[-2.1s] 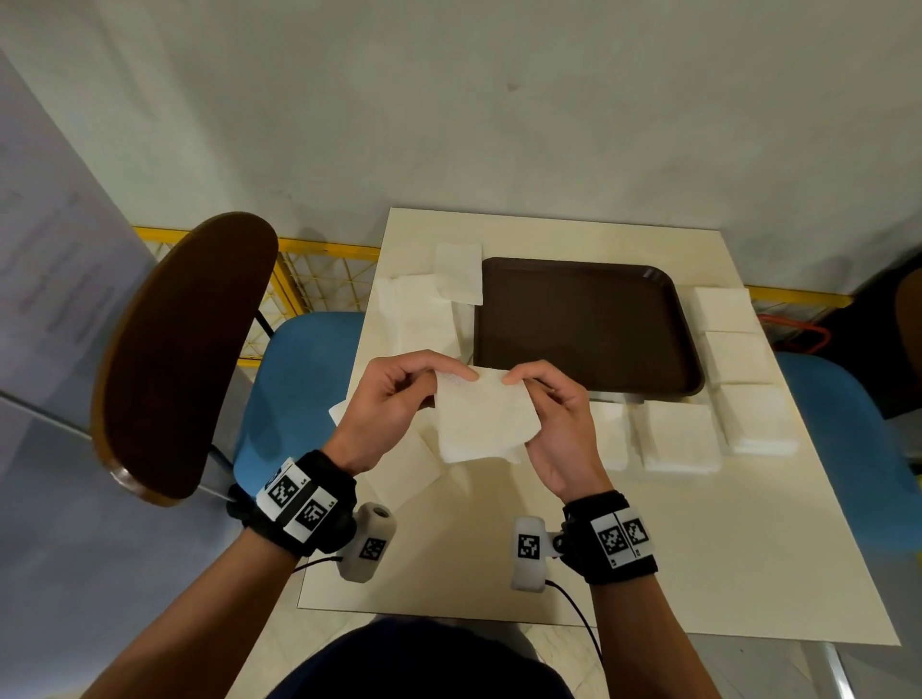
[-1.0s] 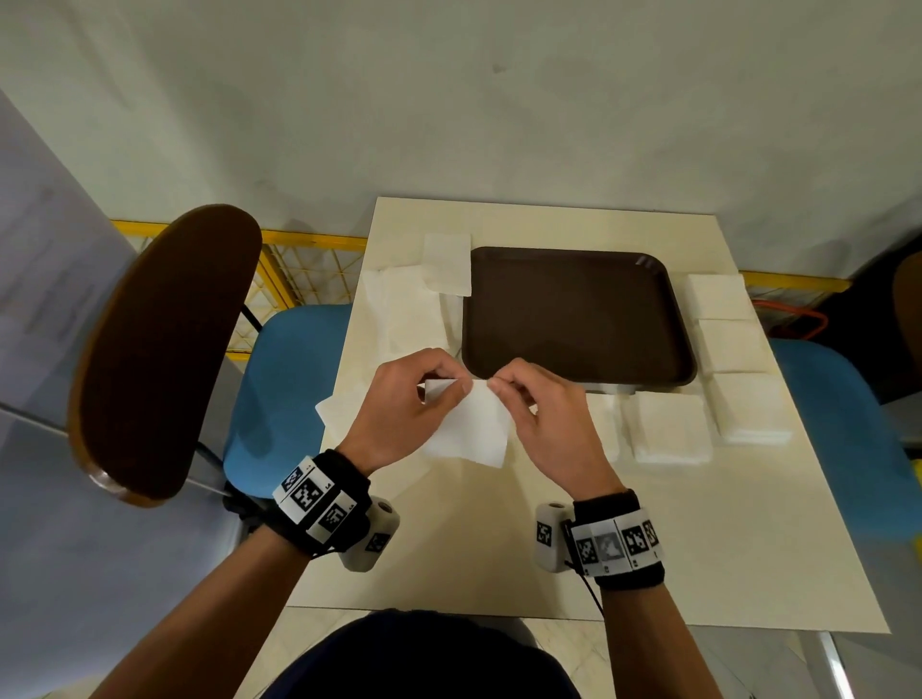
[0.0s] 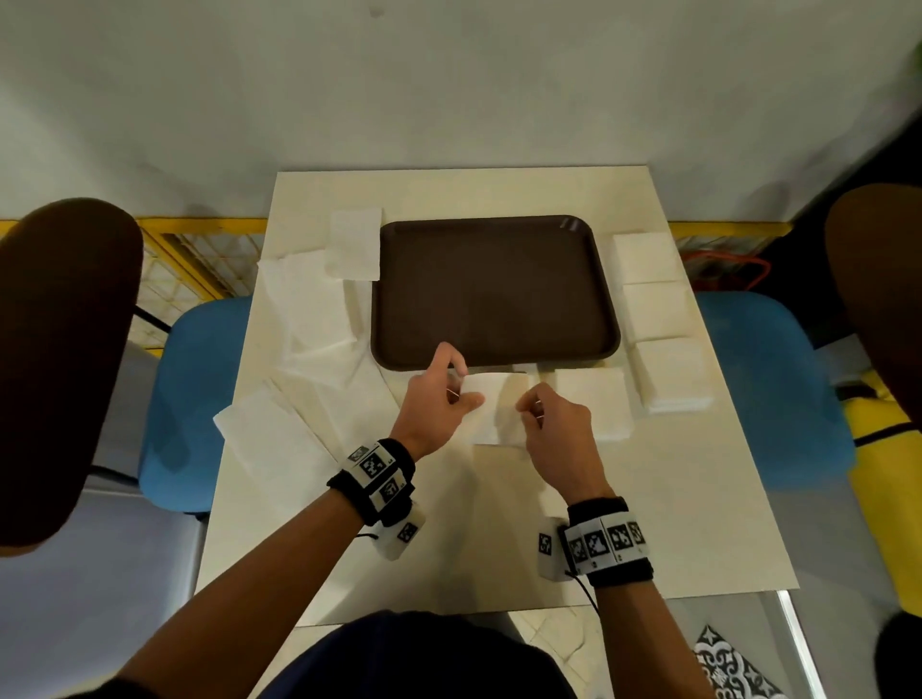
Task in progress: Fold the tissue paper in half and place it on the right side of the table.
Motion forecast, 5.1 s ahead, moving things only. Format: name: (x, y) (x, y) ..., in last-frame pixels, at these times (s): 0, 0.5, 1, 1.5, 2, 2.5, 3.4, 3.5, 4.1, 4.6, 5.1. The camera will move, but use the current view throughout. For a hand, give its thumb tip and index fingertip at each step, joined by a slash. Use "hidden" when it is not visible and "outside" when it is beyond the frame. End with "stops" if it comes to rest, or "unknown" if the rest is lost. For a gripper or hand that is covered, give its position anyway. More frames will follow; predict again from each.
white tissue paper: (496, 406) (500, 408) (516, 407) stops
white tissue paper: (274, 444) (274, 444) (274, 444) (274, 444) (268, 443) (279, 401) (322, 419) (323, 418) (333, 418) (328, 418) (350, 438)
left hand: (478, 394)/(462, 375) (492, 406)/(486, 381) (414, 396)/(412, 384) (235, 431)/(210, 425) (236, 405)/(220, 416) (223, 399)/(234, 384) (231, 391)/(258, 382) (230, 390)/(257, 389) (233, 390)/(264, 388) (254, 388)/(263, 370) (300, 387)/(300, 410)
right hand: (529, 408)/(521, 408) (524, 410)/(526, 392) (459, 408)/(462, 389) (294, 446)/(302, 428) (279, 450)/(303, 415) (285, 400)/(286, 377) (336, 389)/(318, 383) (343, 388)/(322, 383) (356, 389)/(328, 387) (364, 386)/(333, 386) (330, 401)/(343, 419)

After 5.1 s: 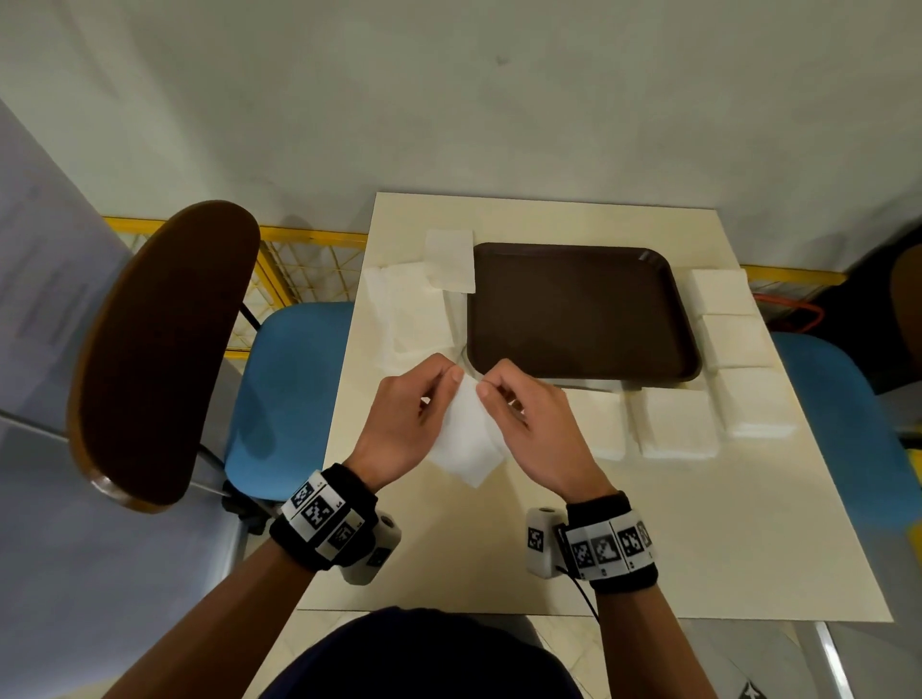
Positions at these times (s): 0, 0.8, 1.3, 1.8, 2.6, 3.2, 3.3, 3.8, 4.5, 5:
white tissue paper: (470, 429) (589, 421) (581, 423) (595, 421) stops
white tissue paper: (462, 408) (462, 408) (462, 408) (462, 408) (456, 437) (453, 428) (456, 427) (459, 425) (452, 426) (490, 438)
left hand: (454, 373)/(452, 393) (570, 379)/(569, 392) (565, 404)/(570, 398) (525, 408)/(519, 393) (442, 454)/(440, 450) (430, 428)/(422, 407) (431, 425)/(426, 405) (434, 422)/(435, 403) (445, 426)/(447, 425) (474, 395)/(466, 411)
right hand: (484, 387)/(492, 404) (617, 410)/(637, 412) (613, 410)/(617, 387) (570, 398)/(570, 385) (478, 452)/(472, 445) (485, 434)/(487, 439) (484, 432)/(489, 437) (483, 425)/(488, 432) (460, 427)/(466, 425) (521, 404)/(520, 418)

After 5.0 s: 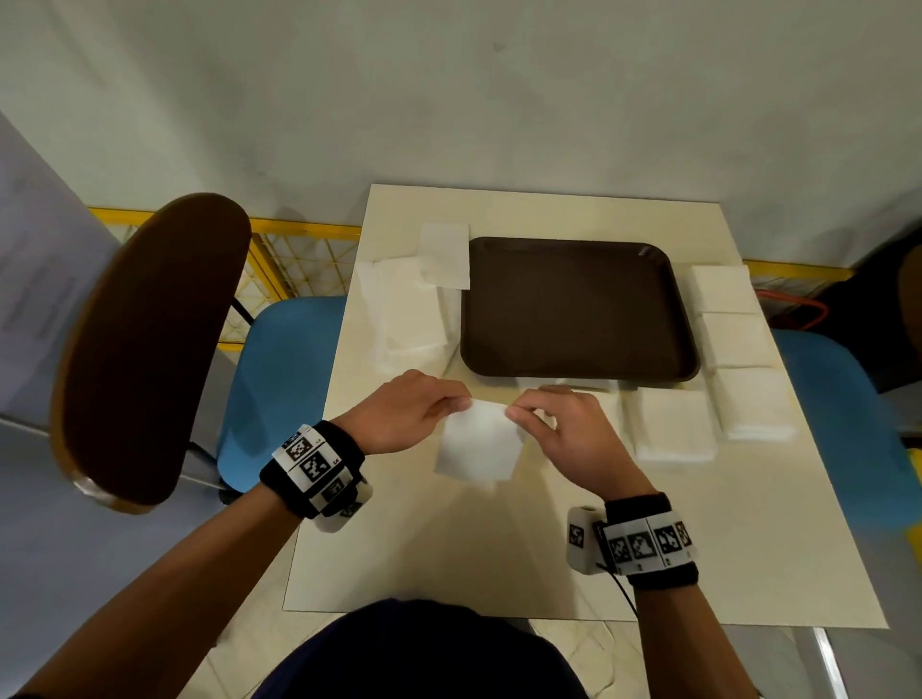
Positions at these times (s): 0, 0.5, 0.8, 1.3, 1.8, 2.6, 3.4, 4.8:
white tissue paper: (480, 441) (573, 416) (584, 419) (575, 422) (585, 424) stops
white tissue paper: (445, 255) (445, 255) (445, 255) (445, 255) (445, 255) (475, 270) (474, 341) (480, 384)
left hand: (463, 397)/(456, 412) (557, 385)/(550, 385) (567, 401)/(567, 387) (567, 408)/(564, 395) (448, 305)/(440, 280) (469, 245)/(467, 247) (446, 322)/(432, 354) (452, 346)/(446, 332)
right hand: (511, 407)/(511, 421) (598, 406)/(607, 407) (605, 413)/(611, 407) (596, 425)/(605, 406) (497, 325)/(505, 316) (472, 275)/(479, 245) (497, 334)/(488, 333) (535, 358)/(514, 359)

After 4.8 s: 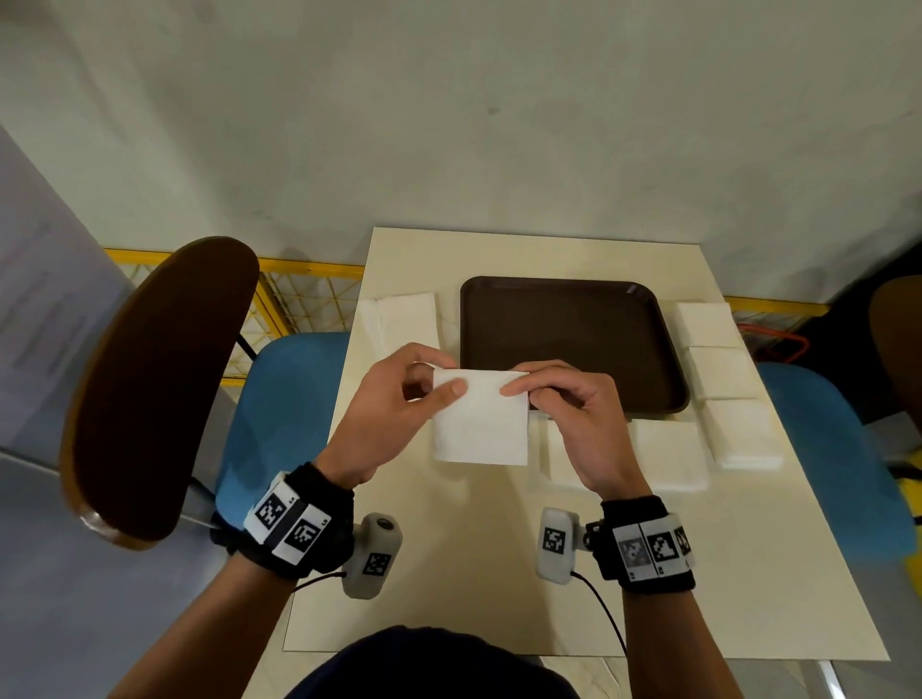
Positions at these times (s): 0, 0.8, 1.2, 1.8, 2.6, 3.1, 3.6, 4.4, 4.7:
white tissue paper: (481, 417) (502, 415) (557, 419) (608, 432) (585, 448) stops
white tissue paper: (408, 329) (408, 329) (408, 329) (408, 329) (408, 329) (408, 329) (409, 353) (428, 435) (425, 437)
loose pile of white tissues: (395, 339) (395, 339) (395, 339) (395, 339) (395, 339) (395, 339) (405, 371) (429, 461) (430, 463)
left hand: (456, 380)/(450, 367) (499, 386)/(497, 387) (544, 388)/(540, 391) (586, 424)/(576, 403) (558, 456)/(555, 427) (402, 353)/(389, 343) (401, 382)/(389, 355) (426, 476)/(409, 441) (427, 475)/(410, 440)
right hand: (533, 391)/(514, 392) (506, 390)/(508, 394) (594, 388)/(597, 408) (626, 427)/(631, 423) (595, 451)/(604, 421) (463, 350)/(475, 346) (423, 372)/(442, 358) (454, 435)/(459, 420) (458, 434)/(461, 435)

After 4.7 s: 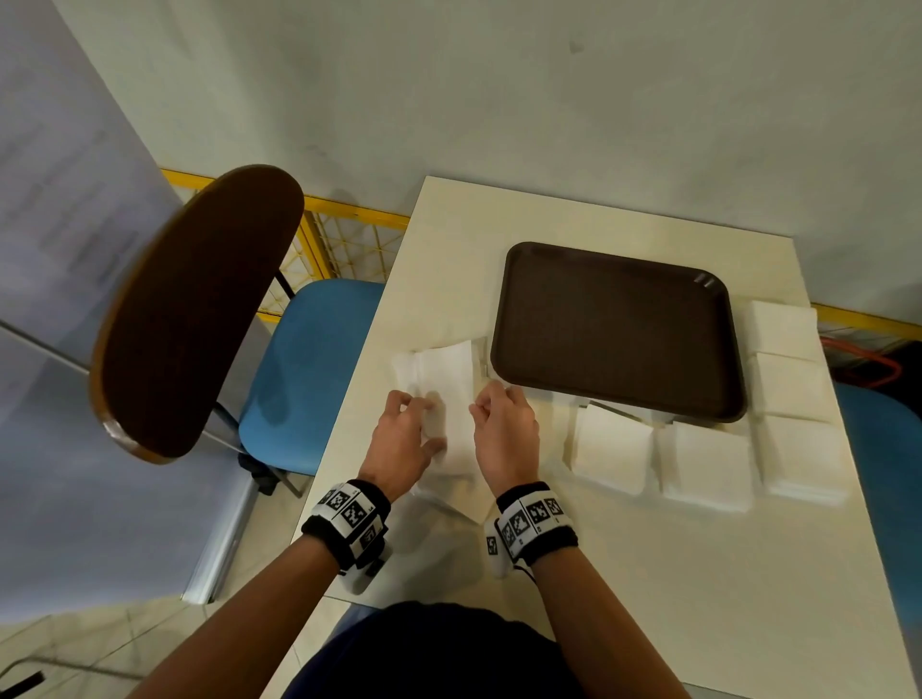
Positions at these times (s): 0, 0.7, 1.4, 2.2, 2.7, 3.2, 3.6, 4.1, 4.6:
white tissue paper: (445, 404) (450, 392) (483, 375) (482, 370) (483, 377) (481, 368) (495, 371) (516, 383) (537, 415)
loose pile of white tissues: (445, 431) (461, 455) stops
left hand: (442, 442)/(429, 404) (420, 354)/(424, 360) (463, 352)/(436, 312) (455, 350)/(467, 330) (447, 343)/(471, 326) (440, 334)/(475, 327) (492, 337)/(486, 324) (509, 344)/(507, 335) (552, 370)/(557, 374)
right hand: (480, 406)/(482, 408) (481, 377)/(490, 378) (514, 347)/(521, 355) (510, 347)/(516, 331) (513, 355)/(513, 343) (511, 356)/(515, 340) (522, 358)/(525, 344) (543, 368)/(555, 349) (561, 373)/(567, 384)

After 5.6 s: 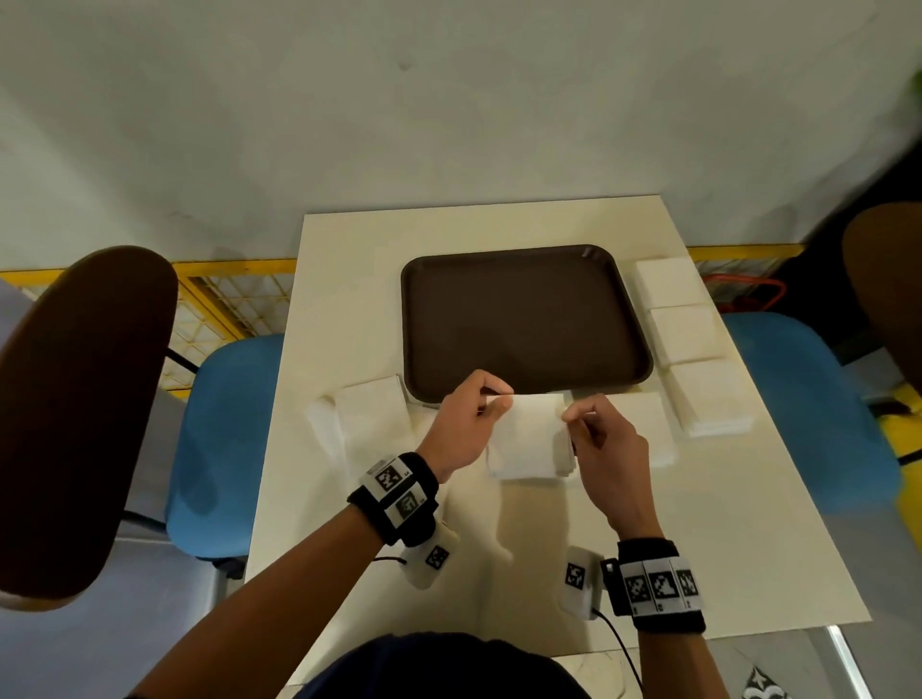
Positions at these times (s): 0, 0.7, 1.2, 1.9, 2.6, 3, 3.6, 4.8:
white tissue paper: (375, 424) (375, 424) (375, 424) (359, 439) (333, 430) (330, 431) (334, 453) (344, 420)
left hand: (507, 394)/(508, 394) (518, 434)/(518, 416) (399, 413)/(394, 402) (345, 431)/(342, 417) (350, 406)/(331, 396) (367, 417)/(325, 359) (383, 420)/(374, 362) (349, 403)/(377, 391)
right hand: (578, 418)/(570, 424) (553, 451)/(567, 434) (469, 421)/(472, 426) (409, 437)/(411, 443) (403, 416)/(408, 423) (396, 411)/(405, 394) (396, 395)/(378, 405) (412, 391)/(420, 401)

